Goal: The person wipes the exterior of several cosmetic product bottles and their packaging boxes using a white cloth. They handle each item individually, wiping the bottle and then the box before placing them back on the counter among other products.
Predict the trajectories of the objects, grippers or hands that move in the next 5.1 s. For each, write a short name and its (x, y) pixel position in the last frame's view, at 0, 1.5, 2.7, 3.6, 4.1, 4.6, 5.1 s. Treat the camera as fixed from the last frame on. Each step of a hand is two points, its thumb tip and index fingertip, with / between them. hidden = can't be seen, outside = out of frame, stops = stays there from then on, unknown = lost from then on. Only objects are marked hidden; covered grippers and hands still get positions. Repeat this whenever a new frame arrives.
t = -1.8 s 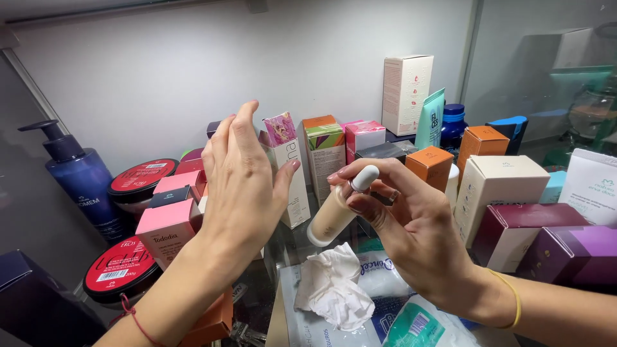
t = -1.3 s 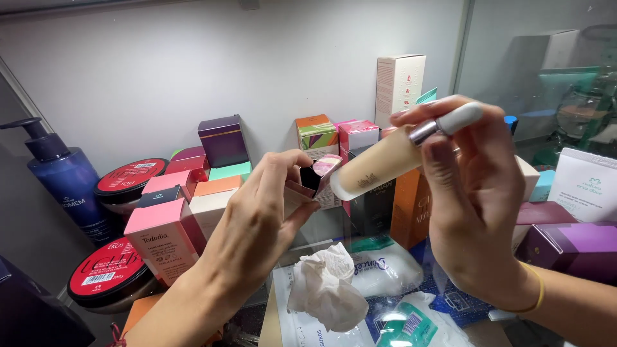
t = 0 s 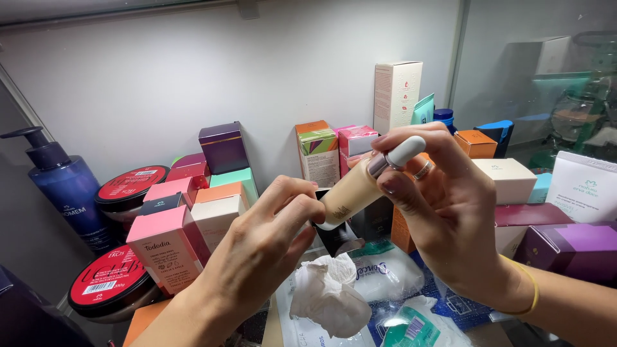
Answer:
white Una box with pink floral top: (333, 231) (320, 210) (315, 213) (299, 206) (290, 238) (290, 206) (295, 248)
crumpled white cloth wipe: (330, 293) (330, 293) (330, 293) (323, 292) (305, 193) (283, 264) (297, 225)
left hand: (301, 223)/(317, 219) (318, 217)/(292, 156) (305, 209)/(311, 168) (296, 198)/(291, 164) (273, 181)/(292, 173) (260, 172)/(283, 164) (289, 178)/(319, 192)
right hand: (388, 174)/(384, 152) (345, 207)/(337, 151) (337, 209)/(312, 170) (351, 311)/(305, 300) (323, 240)/(287, 223) (321, 305)/(277, 291) (319, 272)/(286, 256)

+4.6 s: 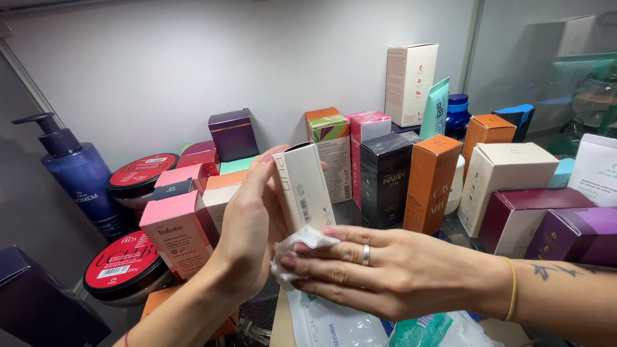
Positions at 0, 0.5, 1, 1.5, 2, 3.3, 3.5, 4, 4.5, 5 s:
white Una box with pink floral top: (305, 193) (313, 236) (313, 215) (301, 221) (292, 220) (280, 163) (313, 171) (322, 182) (312, 208) (322, 198)
crumpled white cloth wipe: (299, 253) (312, 213) (308, 283) (307, 240) (323, 203) (337, 193) (392, 135) (343, 206) (349, 322) (347, 343)
left hand: (272, 158)/(295, 150) (304, 162)/(333, 178) (278, 157)/(334, 163) (266, 156)/(321, 167) (246, 152)/(304, 157) (276, 160)/(252, 118) (325, 185)/(300, 148) (337, 200)/(325, 164) (317, 176)/(312, 148) (324, 215)/(318, 140)
right hand: (339, 295)/(292, 281) (336, 261)/(302, 245) (340, 312)/(306, 306) (341, 280)/(310, 266) (377, 238)/(338, 218) (348, 220)/(331, 187) (400, 168)/(395, 121) (383, 203)/(339, 203) (350, 305)/(350, 315) (340, 321)/(342, 328)

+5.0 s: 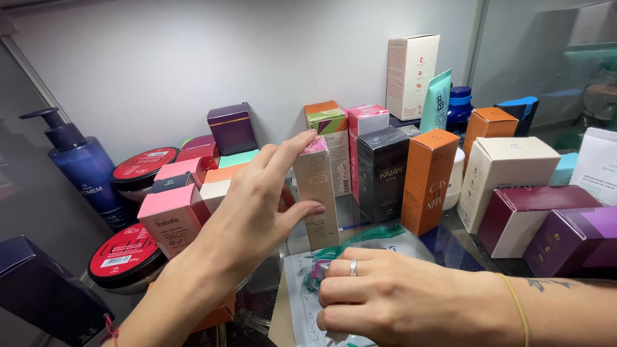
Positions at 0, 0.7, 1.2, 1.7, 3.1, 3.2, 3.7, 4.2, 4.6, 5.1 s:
white Una box with pink floral top: (316, 193) (347, 160) (349, 158) (349, 156) (327, 158) stops
crumpled white cloth wipe: (337, 336) hidden hidden hidden hidden hidden (363, 255) stops
cream sunscreen box: (214, 196) (214, 196) (214, 196) (214, 196) (255, 224) (269, 222) (286, 220) (299, 242) (311, 249) (297, 241)
left hand: (321, 210)/(315, 135) (342, 170)/(337, 113) (344, 170)/(341, 108) (344, 170)/(339, 108) (262, 209)/(247, 194) (280, 208)/(269, 187) (320, 233)/(299, 160) (331, 247)/(315, 218) (319, 261)/(313, 229) (315, 244)/(307, 210)
right hand: (330, 314)/(333, 322) (330, 320)/(335, 325) (327, 321)/(334, 323) (329, 320)/(332, 323) (328, 260)/(356, 256) (349, 251)/(360, 255) (350, 222)/(344, 178) (330, 246)/(322, 222) (328, 253)/(328, 225) (320, 267)/(357, 265)

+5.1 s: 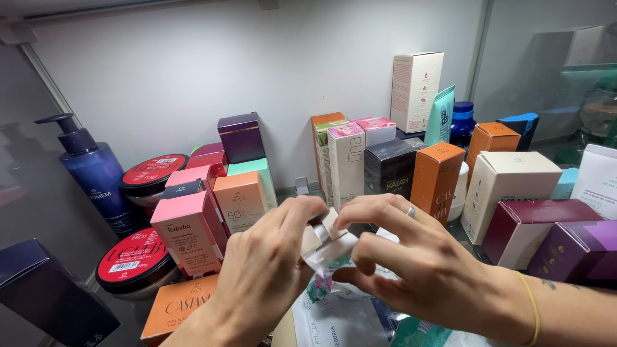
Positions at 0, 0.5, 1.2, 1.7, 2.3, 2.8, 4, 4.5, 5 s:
crumpled white cloth wipe: (380, 262) (380, 262) (380, 262) (380, 262) (380, 262) (380, 262) (380, 262) (352, 250) (315, 234)
cream sunscreen box: (328, 247) (328, 252) (334, 253) (319, 243) (277, 200) (300, 201) (270, 187) stops
white oval sunscreen stick: hidden hidden (324, 246) (336, 238) (351, 228) (364, 193) (323, 234) (308, 228) (311, 258)
left hand: (327, 252)/(320, 218) (306, 253)/(319, 238) (285, 258)/(307, 246) (307, 246)/(330, 233) (337, 239)/(337, 233) (302, 208)/(305, 186) (335, 242)/(333, 237) (307, 213)/(320, 215) (295, 190)/(344, 210)
right hand: (337, 274)/(373, 272) (342, 271)/(346, 267) (344, 248)/(337, 245) (344, 248)/(347, 244) (351, 261)/(331, 216) (376, 207)/(369, 178) (349, 234)/(351, 217) (370, 261)/(342, 261) (350, 265)/(308, 244)

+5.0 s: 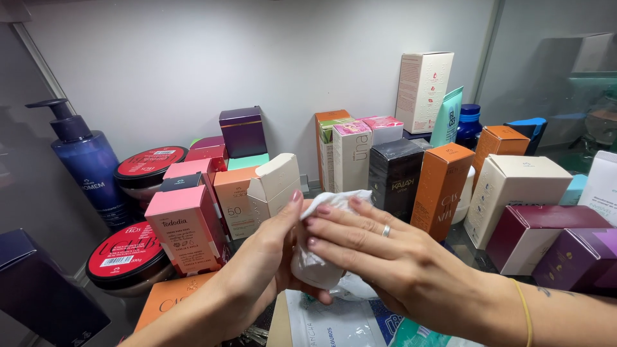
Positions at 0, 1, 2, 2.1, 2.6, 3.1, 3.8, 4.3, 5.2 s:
crumpled white cloth wipe: (326, 236) (319, 237) (339, 206) (344, 200) (323, 253) (330, 252) (343, 199) (329, 248) (415, 292)
white oval sunscreen stick: (316, 260) (299, 201) (312, 252) (311, 241) (317, 215) (329, 226) (316, 231) (316, 217) (363, 239)
left hand: (303, 189)/(351, 211) (289, 188)/(314, 186) (312, 194)/(352, 191) (305, 192)/(340, 219) (297, 181)/(342, 208) (295, 191)/(371, 222) (284, 191)/(352, 209) (298, 193)/(354, 215) (374, 246)/(368, 215)
right hand: (360, 269)/(316, 246) (361, 278)/(319, 254) (382, 238)/(335, 211) (387, 232)/(340, 206) (366, 306)/(309, 283) (344, 331)/(302, 316) (396, 225)/(347, 210) (363, 302)/(330, 276) (467, 287)/(419, 287)

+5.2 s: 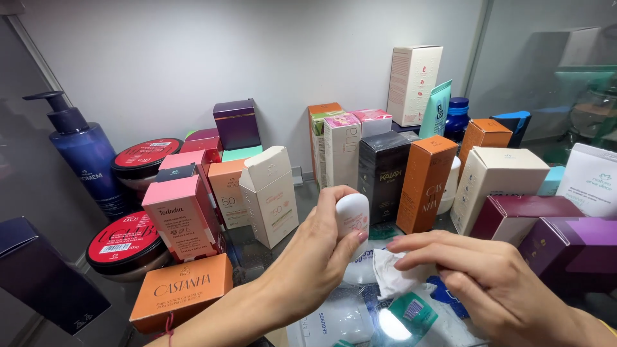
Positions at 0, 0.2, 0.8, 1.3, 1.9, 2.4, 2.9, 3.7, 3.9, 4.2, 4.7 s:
cream sunscreen box: (270, 200) (270, 200) (278, 195) (337, 219) (313, 210) (325, 215) (308, 228) (329, 217) (333, 219) (332, 221) (327, 223)
white oval sunscreen stick: (353, 227) (363, 220) (360, 221) (373, 225) (367, 192) (353, 188) (341, 217) hidden hidden hidden hidden
left hand: (362, 232)/(358, 204) (371, 241)/(362, 192) (291, 197)/(258, 164) (316, 214)/(336, 189) (305, 223)/(321, 220) (317, 226)/(335, 220) (328, 231)/(316, 244) (312, 222)/(291, 164) (322, 224)/(291, 161) (320, 219)/(320, 191) (314, 225)/(321, 192)
right hand: (447, 270)/(403, 270) (403, 324)/(386, 283) (420, 294)/(384, 287) (409, 249)/(376, 223) (374, 199)/(368, 180) (372, 195)/(361, 169) (354, 234)/(367, 226) (360, 219)/(342, 180) (356, 214)/(342, 184) (354, 216)/(341, 183) (353, 224)/(332, 184)

